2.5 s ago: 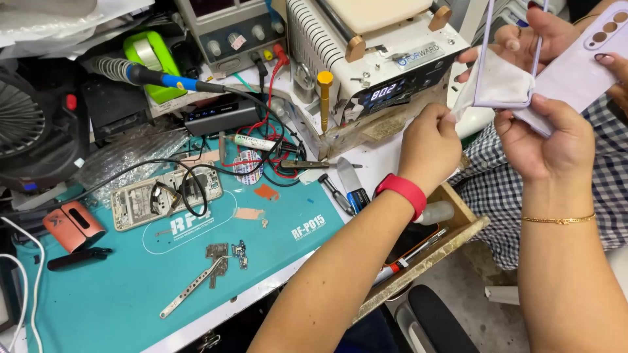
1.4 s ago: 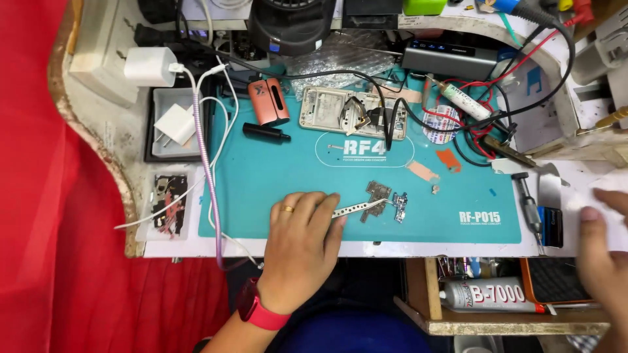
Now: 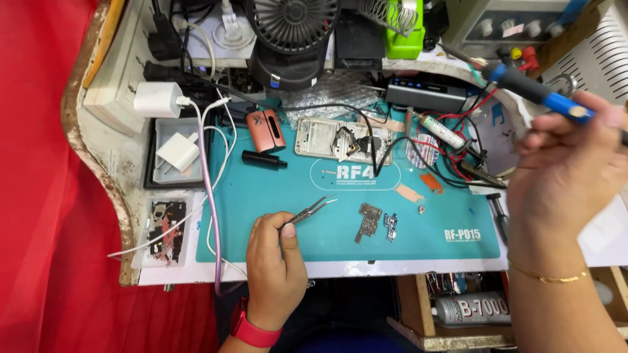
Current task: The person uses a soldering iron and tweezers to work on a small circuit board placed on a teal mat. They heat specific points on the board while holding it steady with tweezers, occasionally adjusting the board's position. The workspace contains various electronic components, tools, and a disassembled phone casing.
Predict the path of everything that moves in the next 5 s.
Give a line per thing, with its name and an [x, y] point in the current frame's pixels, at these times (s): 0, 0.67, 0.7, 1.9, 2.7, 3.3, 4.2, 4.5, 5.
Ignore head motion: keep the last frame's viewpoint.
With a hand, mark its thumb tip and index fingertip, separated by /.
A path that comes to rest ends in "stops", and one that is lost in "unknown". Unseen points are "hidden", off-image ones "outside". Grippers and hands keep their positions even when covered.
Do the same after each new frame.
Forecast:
metal tweezers: [299, 217] [310, 228] [311, 229] [338, 227] stops
blue and black soldering iron: [525, 86] [483, 226] [479, 230] [453, 245] [453, 243] [461, 246] [446, 252] [444, 254] [444, 257]
left hand: [287, 229]/[295, 221] [300, 232]/[302, 233] [302, 233]/[303, 234] [334, 224]/[328, 236] stops
right hand: [611, 112]/[576, 103] [512, 237]/[499, 225] [503, 239]/[494, 230] [465, 262]/[467, 253] [464, 258]/[465, 252] [472, 265]/[463, 245] [452, 269]/[456, 259] [451, 274]/[455, 264] [451, 276]/[455, 266]

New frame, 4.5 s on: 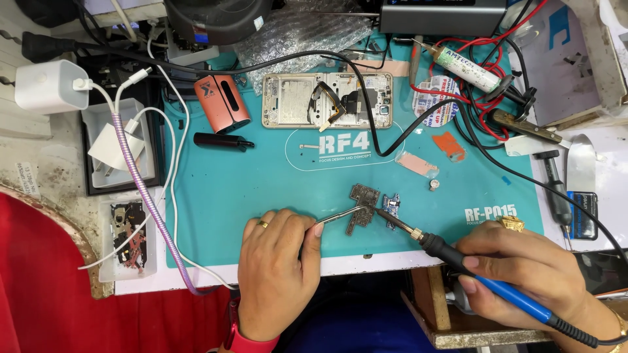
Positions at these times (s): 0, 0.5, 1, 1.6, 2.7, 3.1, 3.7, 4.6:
metal tweezers: [327, 220] [327, 220] [326, 219] [326, 218] [326, 218] [326, 218] [350, 231] [350, 230]
blue and black soldering iron: [457, 260] [458, 261] [456, 260] [456, 259] [456, 259] [462, 260] [509, 252] [500, 256]
left hand: [315, 225]/[311, 237] [315, 225]/[311, 237] [315, 224]/[311, 236] [316, 225]/[311, 233] [315, 225]/[312, 235] [316, 225]/[311, 235] [344, 237]/[335, 242] [340, 234]/[336, 239]
right hand: [468, 281]/[474, 266] [467, 282]/[475, 267] [464, 280]/[472, 266] [466, 281]/[473, 266] [468, 282]/[474, 266] [474, 280]/[478, 266] [538, 259]/[534, 247] [525, 263]/[520, 253]

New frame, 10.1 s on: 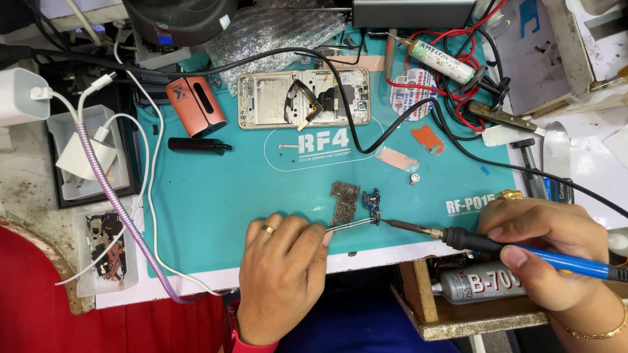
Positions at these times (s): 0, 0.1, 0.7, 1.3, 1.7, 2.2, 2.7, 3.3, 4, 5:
metal tweezers: [336, 227] [336, 228] [336, 229] [335, 228] [335, 227] [334, 229] [334, 229] [330, 229] [320, 219] [337, 236]
blue and black soldering iron: [485, 244] [485, 244] [484, 244] [486, 244] [485, 244] [485, 244] [481, 245] [491, 234] [488, 239] [498, 230]
left hand: [324, 232]/[321, 237] [324, 233]/[321, 236] [324, 233]/[321, 238] [325, 233]/[320, 237] [324, 233]/[321, 237] [324, 234]/[320, 237] [323, 233]/[320, 236] [321, 234]/[317, 236] [312, 226]/[310, 225] [325, 237]/[327, 234]
right hand: [508, 247]/[503, 241] [509, 248]/[503, 241] [509, 247]/[505, 241] [510, 247]/[505, 241] [509, 247]/[505, 240] [508, 248]/[503, 238] [503, 248]/[500, 240] [519, 239]/[513, 229] [512, 243]/[509, 235] [529, 236]/[520, 224]

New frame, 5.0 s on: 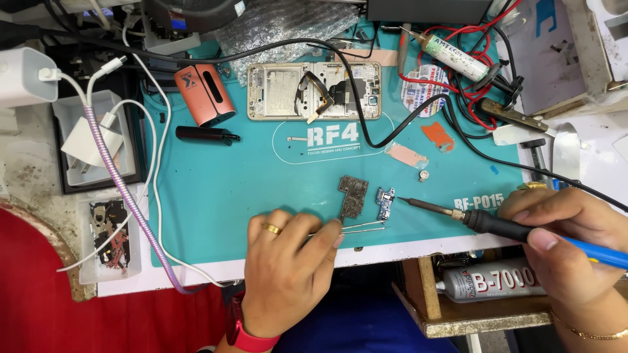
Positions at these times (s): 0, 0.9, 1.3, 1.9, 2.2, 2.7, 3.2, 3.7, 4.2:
metal tweezers: [345, 229] [335, 214] [337, 222] [347, 220] [348, 220] [341, 220] [334, 222] [336, 221] [338, 219]
blue and black soldering iron: [506, 228] [511, 237] [508, 240] [499, 243] stops
small blue circuit board: [385, 203] [392, 205] [393, 205] [394, 204] [394, 205] [380, 206] [357, 212] [367, 209] [376, 207]
left hand: [333, 230]/[335, 227] [323, 219]/[328, 214] [327, 226]/[326, 226] [332, 223]/[336, 224] [323, 224]/[335, 223] [314, 224]/[330, 223] [302, 228]/[319, 227] [306, 226]/[322, 225] [312, 225]/[326, 223]
right hand: [538, 235]/[529, 223] [544, 243]/[533, 231] [540, 245]/[532, 235] [525, 246]/[522, 239] [522, 245]/[518, 237] [529, 249]/[528, 239] [526, 245]/[527, 238] [530, 246]/[530, 236] [524, 243]/[523, 236]

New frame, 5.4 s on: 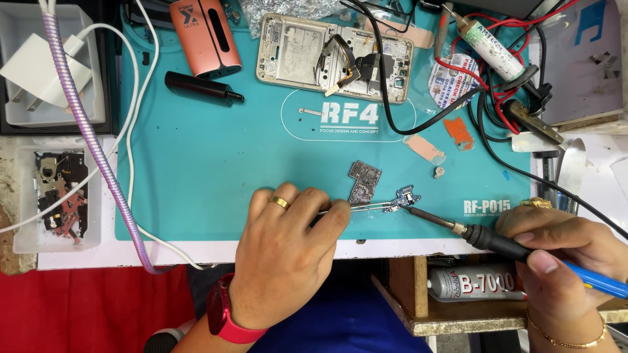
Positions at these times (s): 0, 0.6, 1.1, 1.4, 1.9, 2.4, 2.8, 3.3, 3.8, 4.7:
metal tweezers: [354, 208] [352, 208] [315, 210] [292, 217] [313, 192] [322, 194] [320, 196] [321, 192] stops
blue and black soldering iron: [509, 248] [517, 245] [583, 224] [572, 231] [477, 253] [445, 267] [451, 264] [443, 259] stops
left hand: [321, 211]/[341, 211] [325, 209]/[337, 216] [292, 222]/[293, 215] [271, 229]/[273, 219] [299, 201]/[301, 202] [304, 201]/[309, 204] [308, 202]/[308, 203] [308, 200]/[309, 202] [300, 201]/[310, 202] [305, 197]/[311, 200]
right hand: [536, 251]/[535, 244] [549, 251]/[548, 242] outside/[600, 222] [610, 232]/[588, 229] [490, 277]/[501, 256] [449, 288]/[457, 271] [456, 287]/[457, 259] [451, 282]/[453, 263] [448, 276]/[448, 263] [450, 282]/[450, 262]

